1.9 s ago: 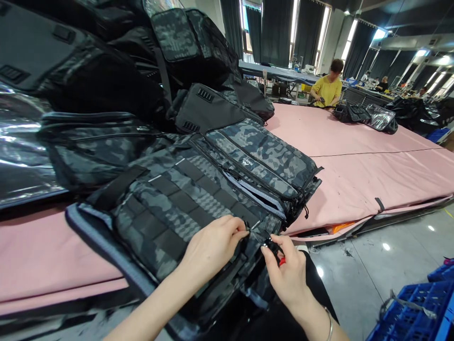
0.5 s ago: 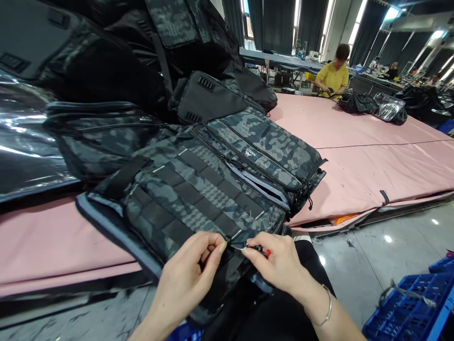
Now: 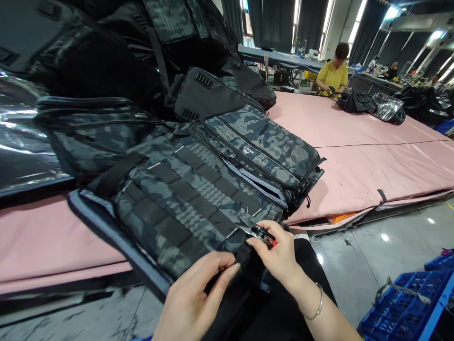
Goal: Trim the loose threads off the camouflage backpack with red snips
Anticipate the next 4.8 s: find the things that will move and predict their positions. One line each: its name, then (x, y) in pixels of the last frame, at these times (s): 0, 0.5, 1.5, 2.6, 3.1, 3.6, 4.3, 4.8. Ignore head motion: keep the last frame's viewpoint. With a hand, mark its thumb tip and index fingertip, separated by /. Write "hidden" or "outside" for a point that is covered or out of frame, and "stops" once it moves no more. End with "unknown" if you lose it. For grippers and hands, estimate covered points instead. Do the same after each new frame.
red thread snips: (261, 235) (271, 248) (260, 280) (274, 277) (251, 283) (277, 250) (269, 260) (267, 256)
right hand: (249, 240)/(254, 230) (261, 250)/(265, 238) (258, 286)/(254, 277) (256, 280)/(261, 280) (244, 297)/(247, 279) (269, 254)/(273, 251) (263, 267)/(265, 257) (261, 263)/(263, 253)

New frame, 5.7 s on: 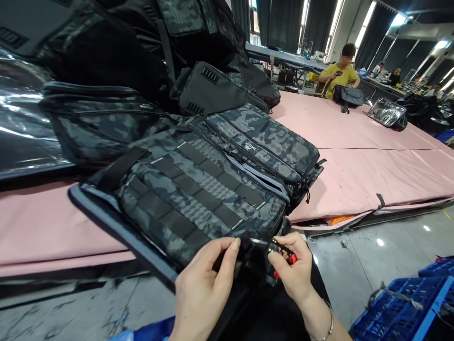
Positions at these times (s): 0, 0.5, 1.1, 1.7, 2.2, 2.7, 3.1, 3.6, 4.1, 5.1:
red thread snips: (278, 249) (258, 250) (234, 266) (257, 252) (260, 259) (250, 267) (271, 254) (293, 243) (284, 254) (290, 232)
left hand: (237, 247)/(236, 249) (225, 251)/(222, 253) (214, 251)/(215, 253) (229, 276)/(228, 266) (212, 267)/(212, 260) (214, 268)/(215, 260) (213, 263)/(215, 257) (237, 266)/(244, 255) (243, 267)/(253, 265) unknown
right hand: (270, 254)/(273, 248) (253, 257)/(254, 254) (215, 269)/(226, 279) (237, 252)/(245, 262) (247, 266)/(252, 249) (243, 274)/(240, 260) (261, 259)/(262, 255) (290, 243)/(290, 241) (284, 255)/(279, 251) (278, 239)/(285, 224)

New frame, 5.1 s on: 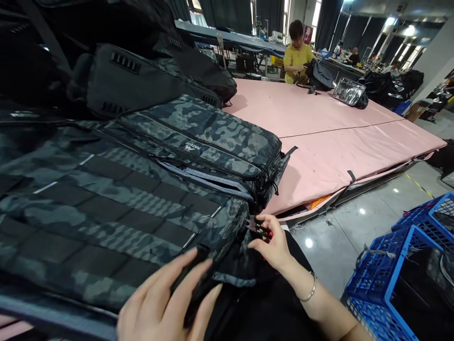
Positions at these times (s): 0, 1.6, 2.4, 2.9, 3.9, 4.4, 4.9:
camouflage backpack: hidden (187, 181) (246, 175) (251, 176) (203, 181) (203, 177) (201, 176)
red thread snips: (261, 230) (301, 208) (299, 256) (300, 254) (284, 286) (304, 250) (289, 230)
right hand: (248, 241)/(255, 223) (302, 204)/(293, 196) (304, 238)/(298, 224) (304, 236)/(297, 226) (283, 264)/(271, 255) (300, 243)/(296, 233) (295, 232)/(290, 228)

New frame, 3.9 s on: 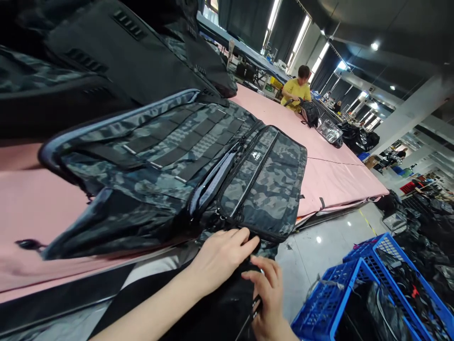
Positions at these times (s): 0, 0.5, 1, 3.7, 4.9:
red thread snips: (252, 314) (279, 272) (268, 249) (258, 264) (263, 196)
left hand: (244, 242)/(254, 243) (243, 236)/(245, 236) (241, 236)/(242, 239) (39, 310)/(61, 294) (93, 275)/(91, 269)
right hand: (254, 288)/(245, 275) (275, 264)/(273, 254) (274, 252)/(268, 247) (250, 251)/(237, 253) (265, 191)/(258, 178)

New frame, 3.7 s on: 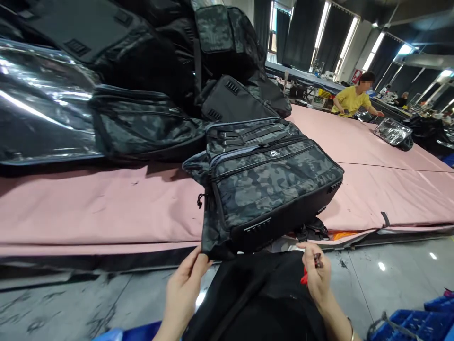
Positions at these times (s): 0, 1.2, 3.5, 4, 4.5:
camouflage backpack: (264, 185) (267, 180) (265, 167) (269, 167) (271, 156)
red thread snips: (314, 263) (316, 199) (331, 207) (330, 207) (377, 216)
left hand: (201, 251)/(206, 246) (218, 239)/(217, 235) unknown
right hand: (307, 248)/(296, 248) (318, 195)/(312, 182) (325, 202)/(320, 199) (325, 201)/(320, 200) (372, 205)/(364, 210)

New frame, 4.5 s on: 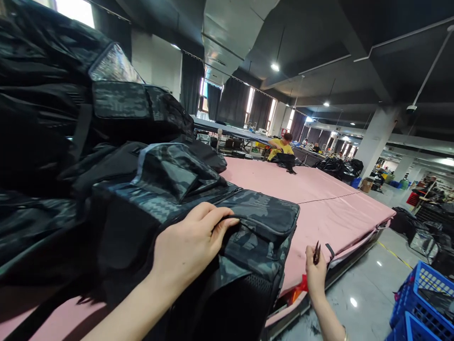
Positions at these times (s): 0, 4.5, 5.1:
camouflage backpack: (195, 242) (238, 250) (238, 248)
red thread snips: (316, 255) hidden outside
left hand: (232, 215)/(230, 214) outside outside

